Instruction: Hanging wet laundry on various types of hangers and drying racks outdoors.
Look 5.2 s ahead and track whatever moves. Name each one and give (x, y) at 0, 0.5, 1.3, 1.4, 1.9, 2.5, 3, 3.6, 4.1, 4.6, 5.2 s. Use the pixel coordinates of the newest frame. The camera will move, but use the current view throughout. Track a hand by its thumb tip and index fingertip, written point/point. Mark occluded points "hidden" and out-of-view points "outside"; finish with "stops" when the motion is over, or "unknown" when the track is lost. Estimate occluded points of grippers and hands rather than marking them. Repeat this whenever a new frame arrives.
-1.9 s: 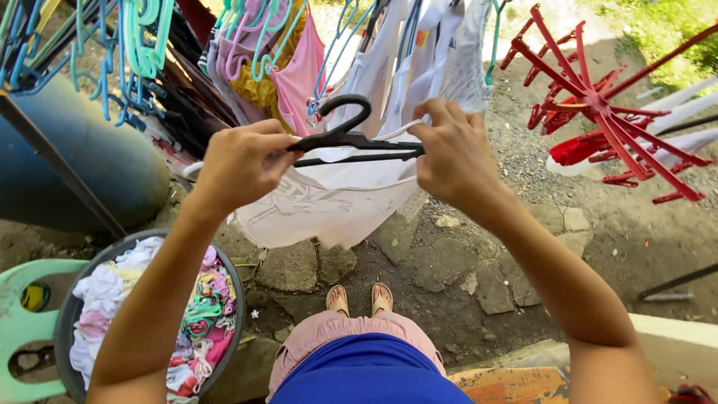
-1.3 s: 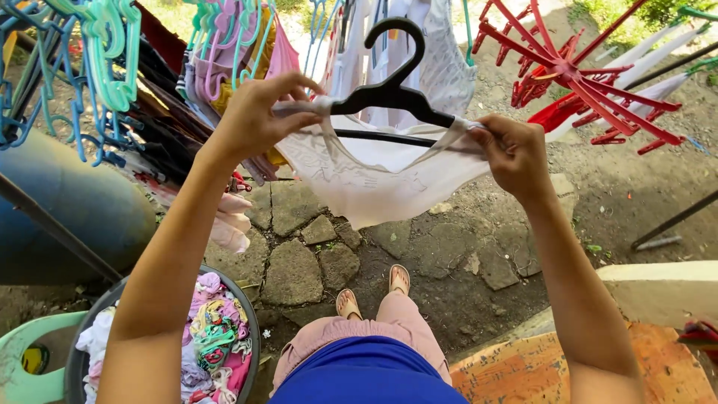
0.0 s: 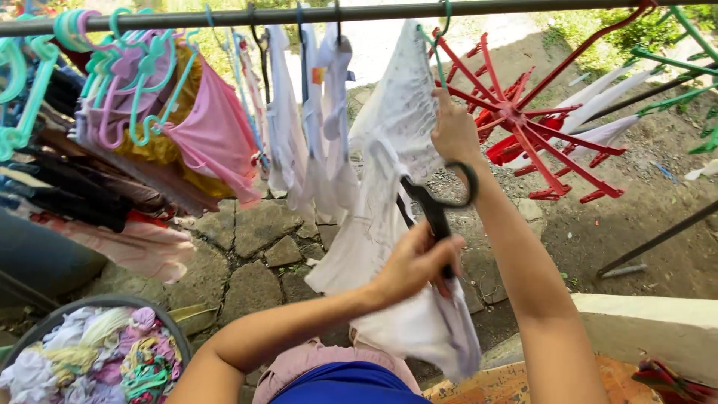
black plastic hanger: (433, 213) (396, 48) (379, 32) (379, 32) hidden hidden hidden hidden hidden hidden hidden
white tank top: (387, 264) (410, 168) (359, 159) stops
white patterned shorts on a green hanger: (402, 101) (420, 122) (399, 127) stops
left hand: (458, 243)/(451, 238) (405, 63)/(409, 79) (364, 76)/(350, 45) (313, 92)/(304, 66) (41, 355)/(47, 340) outside outside (159, 401)/(168, 401) outside outside outside
right hand: (439, 114)/(436, 89) (422, 112)/(423, 93) (383, 86)/(399, 52) (335, 99)/(343, 60) (120, 287)/(98, 264) (93, 403)/(72, 399) (101, 403)/(85, 398) (110, 397)/(98, 390) (114, 388)/(106, 381) (87, 398)/(79, 391) outside/(54, 399)

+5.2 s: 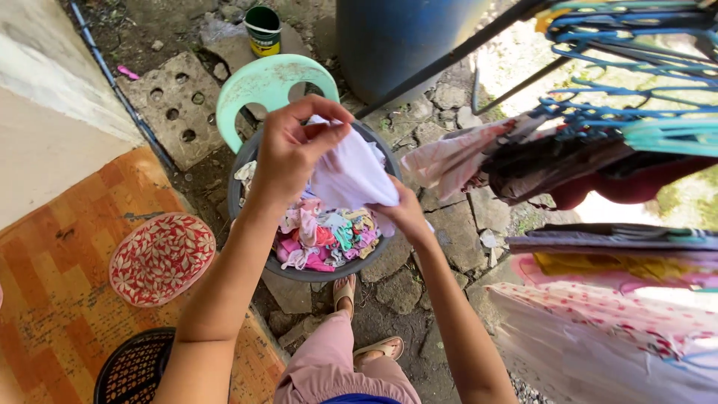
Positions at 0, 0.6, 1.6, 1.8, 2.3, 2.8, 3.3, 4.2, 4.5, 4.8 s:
small lavender shorts: (351, 171) (556, 324) outside outside outside outside outside outside outside outside
left hand: (350, 133)/(351, 128) (505, 312)/(510, 245) outside/(595, 400) outside outside outside outside outside outside outside
right hand: (370, 209)/(373, 177) (544, 306)/(558, 255) outside outside outside outside outside outside outside outside

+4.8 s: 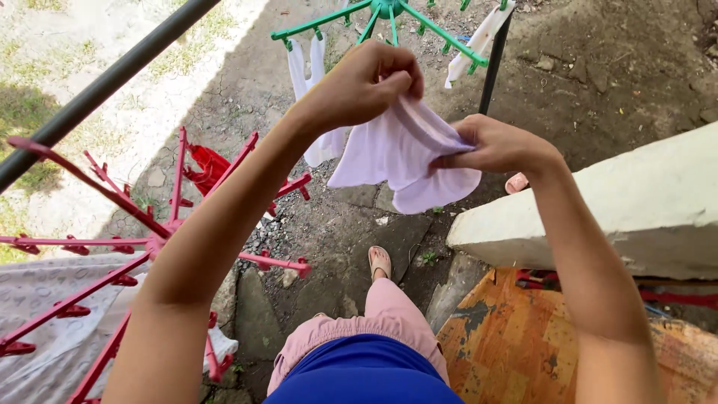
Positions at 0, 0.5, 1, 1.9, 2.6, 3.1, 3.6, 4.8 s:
small lavender shorts: (404, 157) (460, 90) (467, 69) (411, 74) (407, 76) (404, 95) (390, 135) (374, 121)
left hand: (403, 88)/(408, 105) (414, 91)/(413, 104) (419, 100)/(412, 108) (352, 97)/(367, 132) (357, 107)/(360, 141) (385, 114)/(384, 106) (363, 91)/(359, 89) (358, 101)/(357, 82)
right hand: (438, 169)/(430, 162) (497, 85)/(473, 76) (499, 70)/(481, 58) (460, 55)/(434, 52) (448, 21)/(415, 51) (399, 113)/(393, 116) (387, 151)/(383, 153) (376, 112)/(374, 111)

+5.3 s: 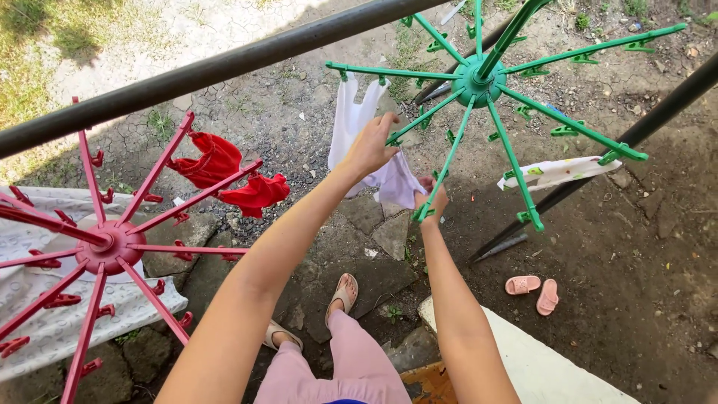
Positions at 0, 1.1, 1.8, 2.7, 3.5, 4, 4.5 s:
small lavender shorts: (395, 180) (337, 338) stops
left hand: (398, 150)/(396, 121) outside outside outside outside outside outside
right hand: (421, 186)/(423, 180) outside outside outside outside outside outside

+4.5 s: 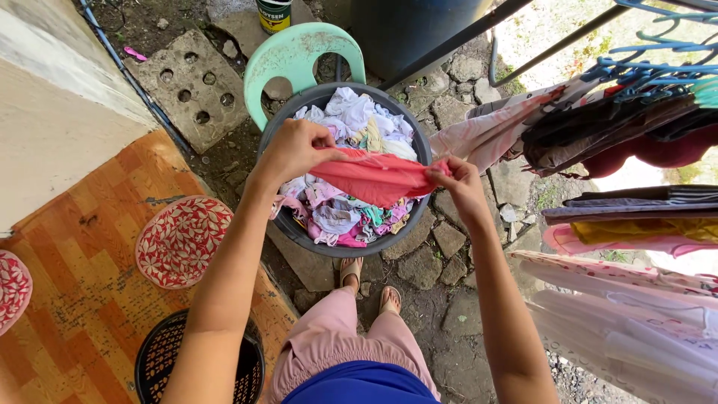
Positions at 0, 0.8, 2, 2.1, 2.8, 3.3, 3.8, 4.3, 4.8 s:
small coral red shorts: (376, 176) (376, 152) outside outside outside outside outside outside outside
left hand: (342, 156)/(332, 148) (347, 133)/(334, 134) (674, 289)/(659, 257) outside outside outside outside outside outside
right hand: (427, 177)/(426, 175) (415, 158)/(418, 160) outside outside outside outside outside outside outside

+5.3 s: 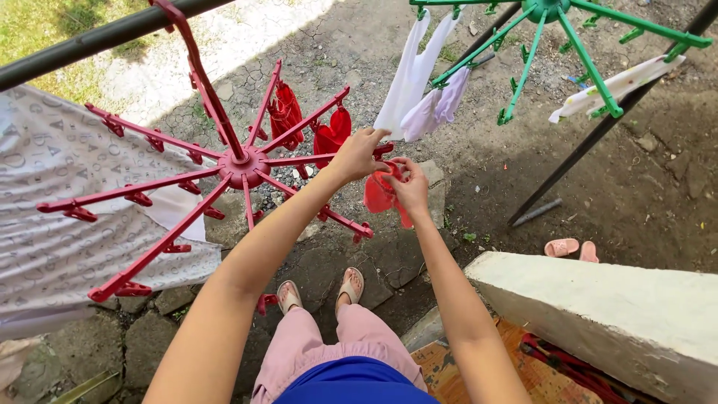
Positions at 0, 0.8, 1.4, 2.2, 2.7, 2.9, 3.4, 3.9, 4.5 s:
small coral red shorts: (385, 191) (316, 240) (316, 240) hidden hidden hidden hidden hidden hidden
red round clip hanger: (243, 166) (257, 175) (257, 175) hidden hidden hidden hidden hidden hidden
left hand: (387, 167)/(387, 137) (159, 292)/(158, 276) outside outside outside outside outside outside outside
right hand: (385, 174)/(393, 161) (339, 259)/(343, 250) outside outside outside outside outside outside outside

